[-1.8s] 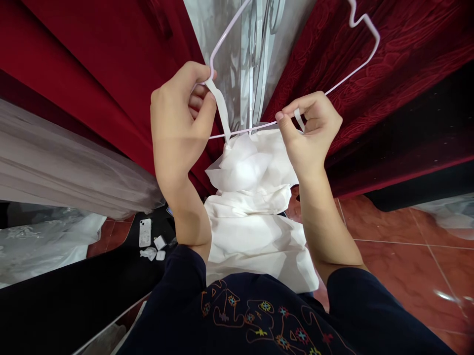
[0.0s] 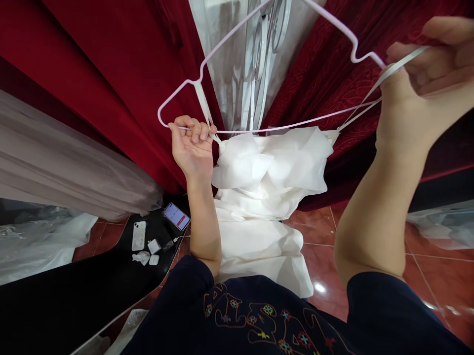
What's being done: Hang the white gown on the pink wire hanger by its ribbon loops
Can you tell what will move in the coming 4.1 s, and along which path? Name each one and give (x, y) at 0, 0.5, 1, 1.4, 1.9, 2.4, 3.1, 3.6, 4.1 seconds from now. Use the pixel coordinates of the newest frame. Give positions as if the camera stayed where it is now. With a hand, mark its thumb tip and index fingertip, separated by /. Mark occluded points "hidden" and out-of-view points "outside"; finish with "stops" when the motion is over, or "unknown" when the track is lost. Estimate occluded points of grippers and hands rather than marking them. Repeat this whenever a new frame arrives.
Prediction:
pink wire hanger: (273, 128) (270, 130) (272, 130) (262, 134) (259, 134) (265, 132) (260, 132) stops
white gown with ribbon loops: (261, 207) (260, 207) (260, 207) (265, 209) (264, 210) (255, 207) stops
left hand: (169, 119)/(191, 129) (168, 119)/(190, 129) (175, 121)/(196, 131) (193, 138)/(211, 134) (223, 145)/(232, 145) (159, 123)/(153, 106) (203, 131)/(221, 140) (199, 132)/(219, 142) (198, 128)/(217, 141)

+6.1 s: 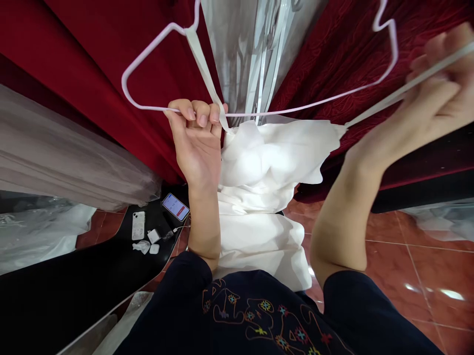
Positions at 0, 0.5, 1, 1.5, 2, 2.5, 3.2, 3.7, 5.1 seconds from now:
pink wire hanger: (267, 114) (282, 114) (278, 116) (276, 113) (281, 107) (278, 108) (290, 109) (288, 107) (284, 115)
left hand: (166, 110)/(192, 125) (179, 105)/(197, 121) (183, 108)/(199, 123) (210, 121)/(223, 116) (99, 59)/(130, 43) (175, 101)/(185, 97) (177, 95)/(195, 115) (183, 98)/(200, 117) (220, 74)/(219, 82)

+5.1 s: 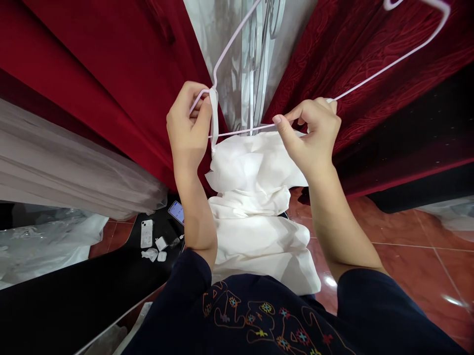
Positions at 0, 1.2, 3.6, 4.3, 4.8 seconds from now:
left hand: (211, 97)/(210, 104) (174, 129)/(190, 129) (168, 125)/(185, 128) (165, 125)/(185, 128) (170, 125)/(188, 129)
right hand: (278, 119)/(289, 130) (368, 69)/(423, 19) unknown

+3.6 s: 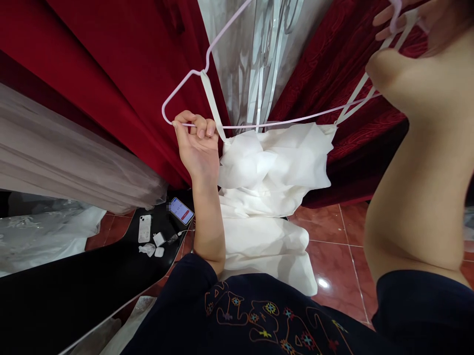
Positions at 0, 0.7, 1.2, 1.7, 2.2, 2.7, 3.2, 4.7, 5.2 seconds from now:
left hand: (174, 119)/(192, 124) (171, 118)/(192, 123) (176, 119)/(195, 125) (175, 118)/(195, 124) (182, 119)/(199, 124) (221, 137)/(236, 132) (145, 134)/(153, 114) (186, 126)/(203, 133) (188, 123)/(205, 131)

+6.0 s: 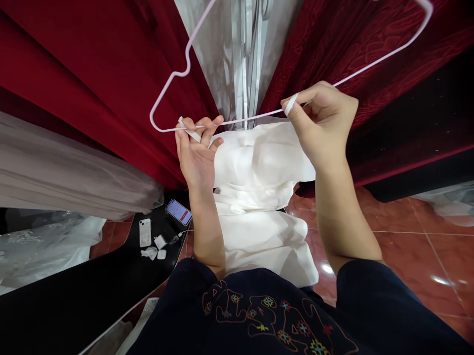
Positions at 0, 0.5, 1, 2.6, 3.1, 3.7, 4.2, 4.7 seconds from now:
pink wire hanger: (273, 112) (277, 106) (263, 115) (262, 108) (268, 112) (267, 111) (250, 122) (257, 116)
white gown with ribbon loops: (259, 202) (249, 202) (250, 203) (253, 202) (255, 200) (255, 203) (257, 204) (252, 205)
left hand: (181, 127)/(196, 131) (156, 141)/(146, 127) (178, 104)/(170, 97) (142, 128)/(180, 131) (135, 118)/(173, 133) (140, 127)/(178, 138) (187, 130)/(199, 124) (182, 124)/(204, 111)
right hand: (289, 105)/(285, 109) (294, 98)/(294, 88) (287, 103)/(286, 90) (296, 96)/(309, 67) (384, 32)/(392, 1) (285, 107)/(280, 98) (255, 126)/(259, 126) (259, 125)/(264, 122)

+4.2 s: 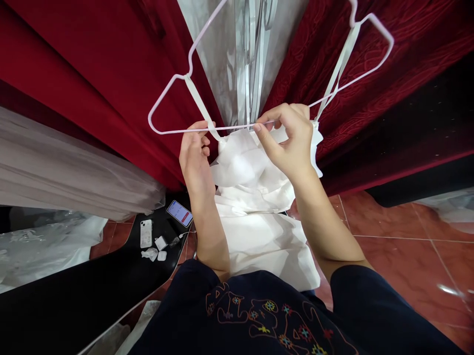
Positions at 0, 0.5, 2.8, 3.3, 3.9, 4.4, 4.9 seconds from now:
pink wire hanger: (253, 125) (260, 120) (264, 118) (270, 115) (283, 108) (297, 101) (269, 116)
left hand: (193, 132)/(204, 127) (189, 126)/(210, 114) (163, 125)/(192, 141) (159, 130)/(194, 139) (178, 135)/(180, 119) (187, 136)/(191, 121) (220, 137)/(203, 122)

